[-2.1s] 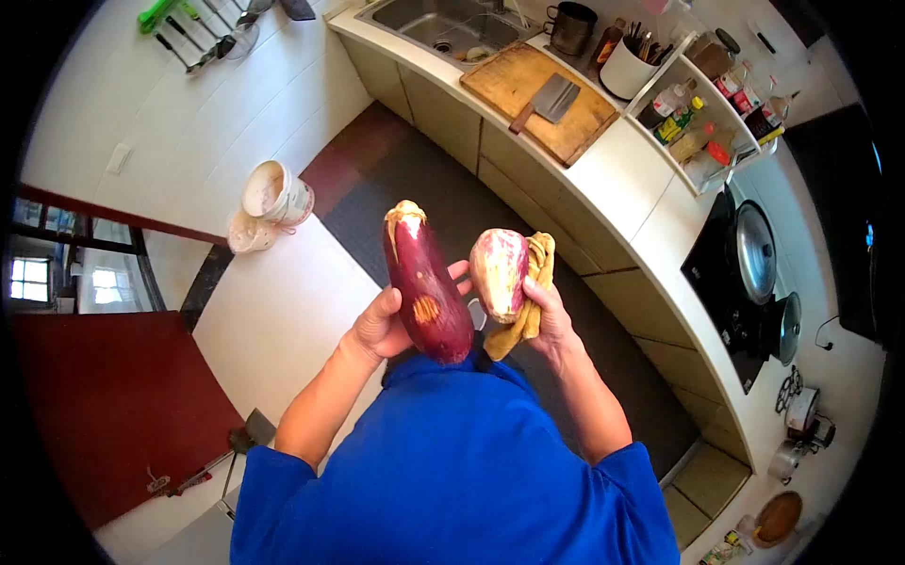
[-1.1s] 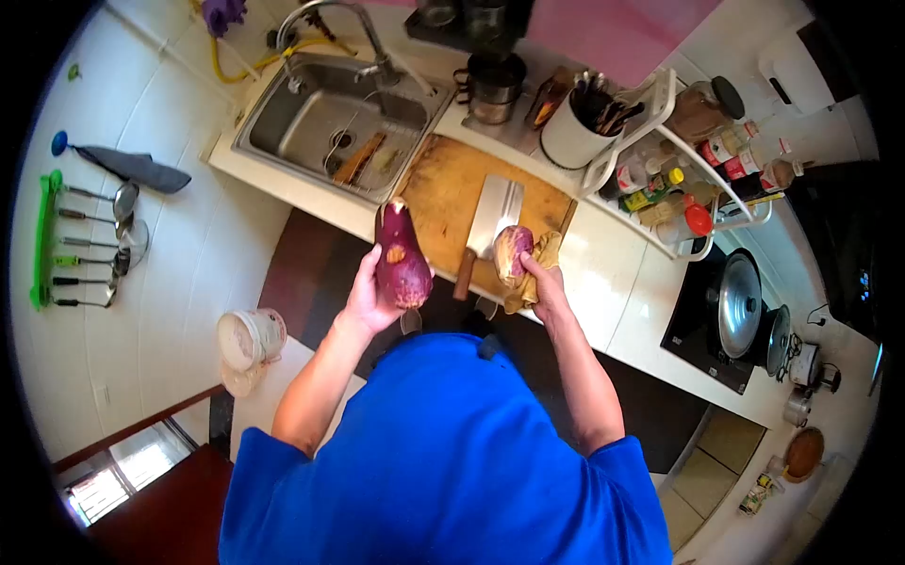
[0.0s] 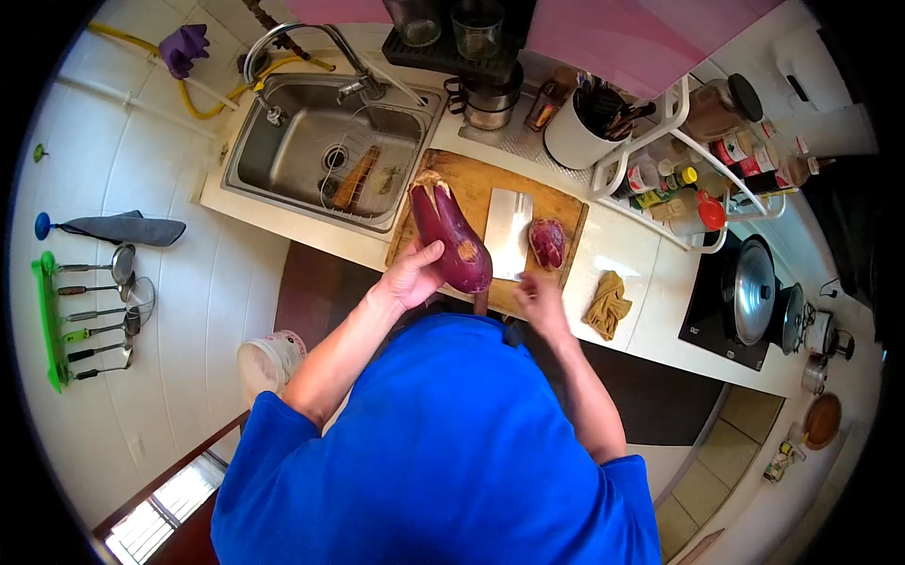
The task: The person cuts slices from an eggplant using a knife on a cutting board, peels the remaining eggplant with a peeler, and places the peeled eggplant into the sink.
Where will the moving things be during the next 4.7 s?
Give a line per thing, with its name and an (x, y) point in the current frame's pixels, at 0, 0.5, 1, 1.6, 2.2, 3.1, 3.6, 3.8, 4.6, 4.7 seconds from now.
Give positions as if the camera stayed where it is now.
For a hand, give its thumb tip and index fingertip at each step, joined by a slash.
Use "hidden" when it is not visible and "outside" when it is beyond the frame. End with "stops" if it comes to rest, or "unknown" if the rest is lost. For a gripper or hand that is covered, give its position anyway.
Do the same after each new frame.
long purple eggplant: (450, 234) (410, 232) (406, 239) (398, 256) (401, 257) (361, 263) (396, 218) (407, 217) (383, 211) (383, 211)
short mottled eggplant: (547, 243) (547, 243) (547, 243) (547, 243) (547, 243) (547, 243) (547, 243) (547, 243) (527, 268) (530, 276)
cleaver with wooden handle: (505, 237) (476, 240) (474, 242) (482, 241) (449, 253) (429, 243) (543, 300) (565, 318) (582, 294) (582, 292)
left hand: (439, 246)/(453, 222) (395, 244)/(408, 218) (411, 262)/(396, 214) (399, 274)/(398, 239) (396, 275)/(395, 245) (354, 294)/(357, 226) (396, 236)/(396, 199) (410, 245)/(424, 198) (479, 290)/(492, 245) (474, 293)/(493, 250)
right hand: (516, 291)/(521, 278) (460, 303)/(469, 285) (452, 301)/(472, 276) (479, 302)/(490, 287) (457, 328)/(464, 314) (436, 300)/(441, 301) (507, 360)/(515, 352) (518, 372)/(525, 365) (529, 349)/(533, 341) (530, 346)/(534, 339)

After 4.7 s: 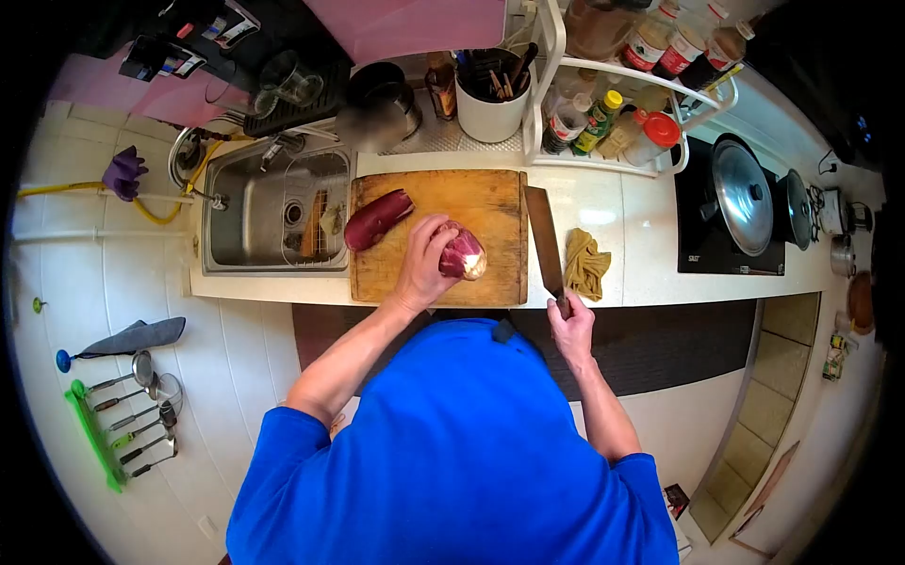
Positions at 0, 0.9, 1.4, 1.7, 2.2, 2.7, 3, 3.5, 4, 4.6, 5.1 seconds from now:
short mottled eggplant: (461, 254) (466, 251) (464, 257) (466, 264) (460, 267) (461, 258) (463, 258) (462, 257) (460, 268) (457, 272) (402, 215)
cleaver with wooden handle: (546, 244) (504, 258) (491, 250) (497, 249) (488, 276) (495, 284) (489, 276) (481, 265) (478, 242) (486, 241) (496, 260)
round eggplant end slice: hidden hidden (511, 226) (493, 215) stops
left hand: (463, 271)/(455, 228) (469, 269)/(448, 243) (469, 276)/(449, 244) (468, 279)/(450, 249) (462, 276)/(446, 253) (463, 263)/(448, 238) (461, 260)/(453, 242) (460, 260)/(452, 242) (454, 277)/(443, 250) (449, 287)/(439, 253) (401, 232)/(384, 208)
right hand: (551, 302)/(555, 293) (530, 313)/(531, 301) (515, 294)/(520, 287) (518, 293)/(527, 296) (533, 326)/(530, 309) (538, 331)/(535, 313) (529, 326)/(528, 311) (521, 310)/(523, 302) (506, 279)/(511, 276) (511, 285)/(516, 282) (526, 300)/(526, 286)

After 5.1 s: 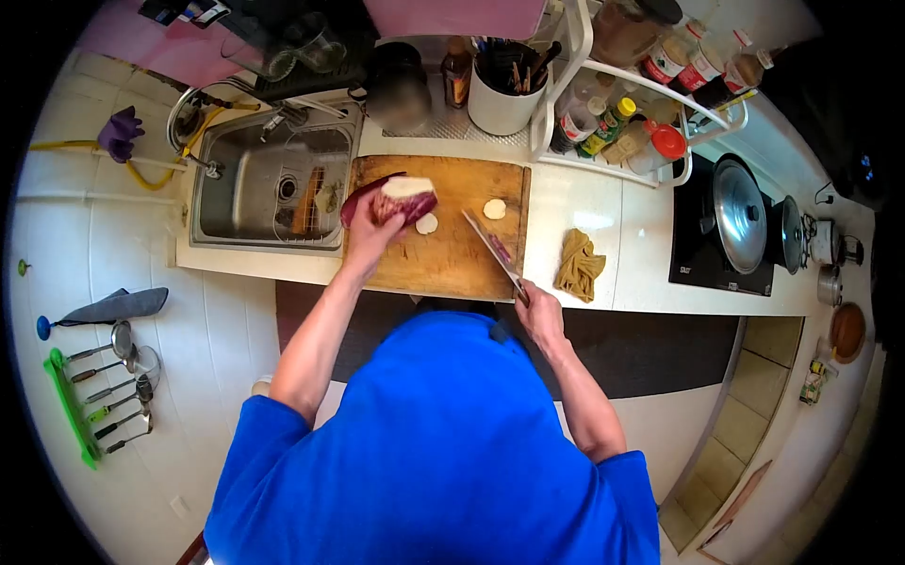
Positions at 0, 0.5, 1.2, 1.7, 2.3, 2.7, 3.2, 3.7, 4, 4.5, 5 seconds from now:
long purple eggplant: (362, 198) (362, 198) (362, 198) (384, 195) (406, 257) (414, 255) stops
short mottled eggplant: (404, 199) (476, 175) (469, 186) stops
cleaver with wooden handle: (493, 254) (485, 259) (505, 268) (500, 280) (473, 259) (422, 295) (433, 295) (432, 287) (428, 279) (435, 286) (420, 278)
mottled purple eggplant skin slice: (499, 249) (494, 250) (487, 224) (472, 226) stops
left hand: (402, 217)/(385, 191) (467, 189)/(460, 155) (509, 266)/(508, 238) (378, 216)/(379, 176) (392, 252)/(410, 251) (391, 261)/(417, 258) (403, 266)/(419, 261) stops
right hand: (521, 298)/(521, 283) (518, 303)/(518, 285) (535, 300)/(529, 282) (542, 325)/(538, 307) (509, 306)/(511, 287) (494, 323)/(475, 303) (501, 323)/(481, 302) (498, 316)/(480, 294) (491, 311)/(475, 289) (497, 318)/(482, 298) (478, 307)/(465, 287)

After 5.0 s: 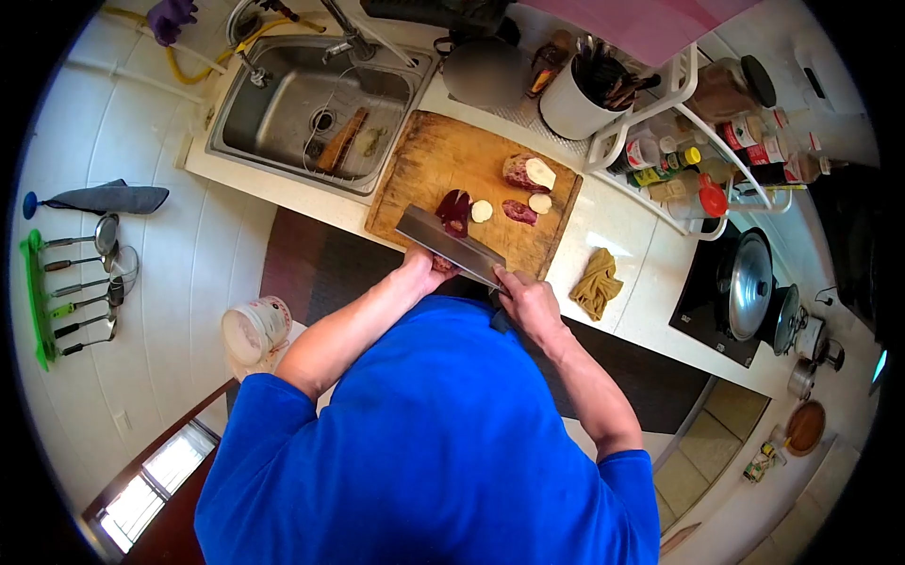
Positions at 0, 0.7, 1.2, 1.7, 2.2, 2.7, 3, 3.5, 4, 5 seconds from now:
long purple eggplant: (451, 220) (456, 228) (447, 232) (444, 223) (441, 228) (441, 233) (425, 232) (420, 225) (468, 234) (460, 224)
cleaver with wooden handle: (452, 247) (443, 224) (504, 215) (460, 254) (460, 240) (495, 208) (541, 234) (536, 258) (549, 265) (549, 265)
pale irregular eggplant shaving: hidden hidden (463, 204) (461, 207) (462, 202) (477, 165) (472, 160) stops
left hand: (433, 227)/(452, 228) (436, 223)/(456, 224) (430, 225)/(449, 229) (425, 227)/(445, 230) (426, 223)/(446, 227) (422, 225)/(442, 230) (403, 221)/(429, 229) (385, 216)/(421, 221) (419, 227)/(463, 214) (414, 214)/(460, 225)
right hand: (502, 292)/(497, 269) (493, 271)/(488, 245) (525, 271)/(526, 252) (507, 306)/(502, 279) (500, 290)/(498, 267) (515, 264)/(519, 243) (553, 294)/(560, 276) (568, 301)/(567, 282) (516, 266)/(529, 230) (499, 252)/(493, 236)

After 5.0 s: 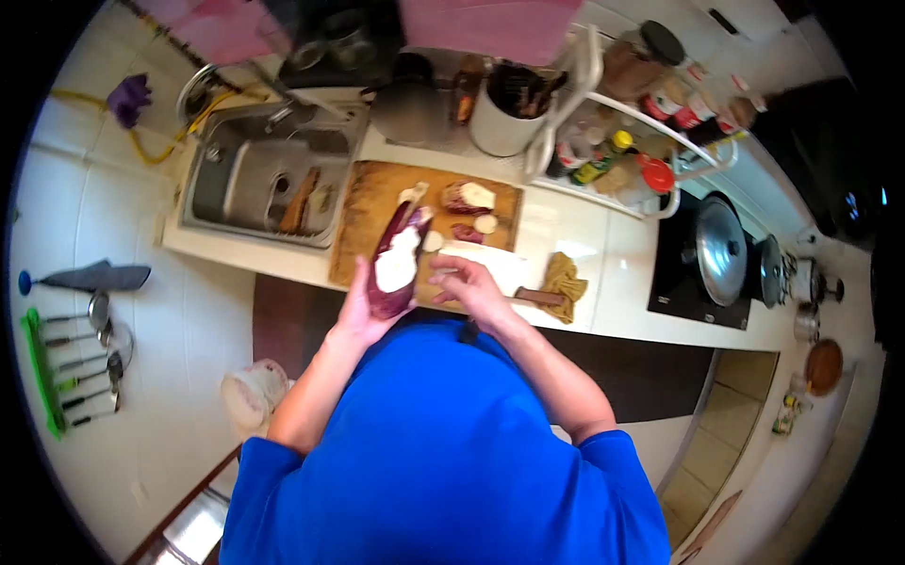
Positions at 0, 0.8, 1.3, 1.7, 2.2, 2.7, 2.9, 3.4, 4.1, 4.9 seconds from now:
long purple eggplant: (397, 258) (438, 277) (439, 271) (424, 275) (418, 289) (413, 282) (421, 278) (440, 257) (525, 261) (491, 262)
metal peeler: hidden hidden hidden hidden hidden hidden hidden hidden (704, 161) (772, 210)
left hand: (356, 257)/(401, 259) (394, 270)/(434, 270) (409, 275)/(427, 258) (387, 271)/(421, 264) (393, 290)/(414, 273) (382, 277)/(410, 269) (384, 271)/(414, 267) (412, 255)/(442, 254) (507, 262)/(522, 255) (473, 275)/(493, 258)
right hand: (437, 276)/(431, 263) (466, 291)/(471, 250) (426, 285)/(442, 247) (420, 301)/(433, 251) (418, 309)/(418, 268) (425, 301)/(416, 264) (456, 272)/(446, 260) (515, 242)/(514, 236) (704, 163)/(708, 156) (770, 222)/(769, 204)

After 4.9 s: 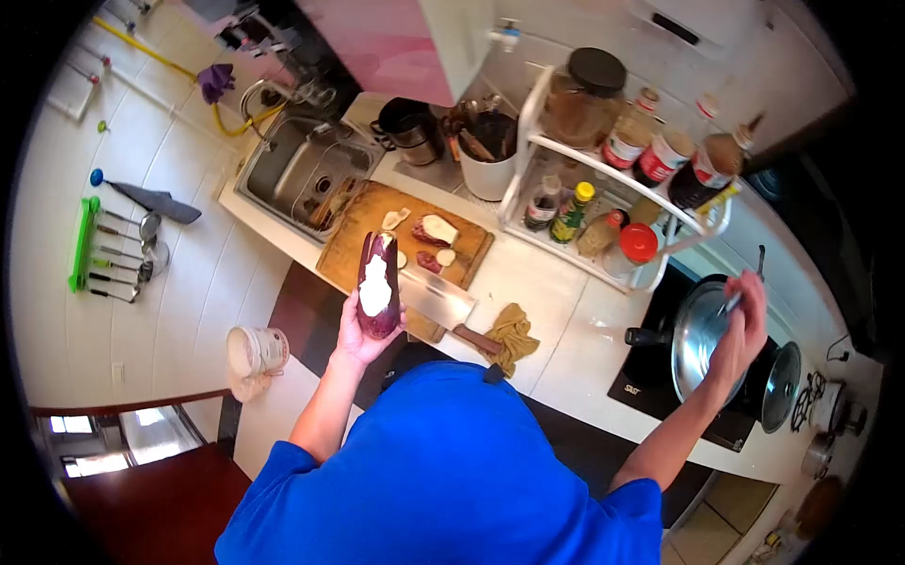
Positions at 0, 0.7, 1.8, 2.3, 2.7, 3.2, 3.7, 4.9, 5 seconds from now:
long purple eggplant: (376, 284) (315, 235) (339, 223) (357, 212) (349, 207) (351, 197) (322, 211) (327, 212) (333, 208)
metal peeler: (744, 287) (360, 216) (339, 220) (350, 230) (343, 230) (342, 231) (370, 242) (329, 220) (323, 222)
left hand: (351, 288)/(385, 283) (295, 230)/(331, 235) (322, 219)/(346, 223) (342, 210)/(360, 210) (336, 202)/(351, 200) (336, 192)/(354, 187) (307, 217)/(332, 209) (315, 208)/(336, 210) (320, 205)/(338, 207)
right hand: (739, 304)/(740, 278) (356, 247)/(367, 226) (334, 245)/(349, 229) (344, 253)/(359, 240) (337, 252)/(351, 237) (340, 256)/(351, 239) (368, 261)/(376, 250) (330, 236)/(340, 221) (325, 241)/(332, 221)

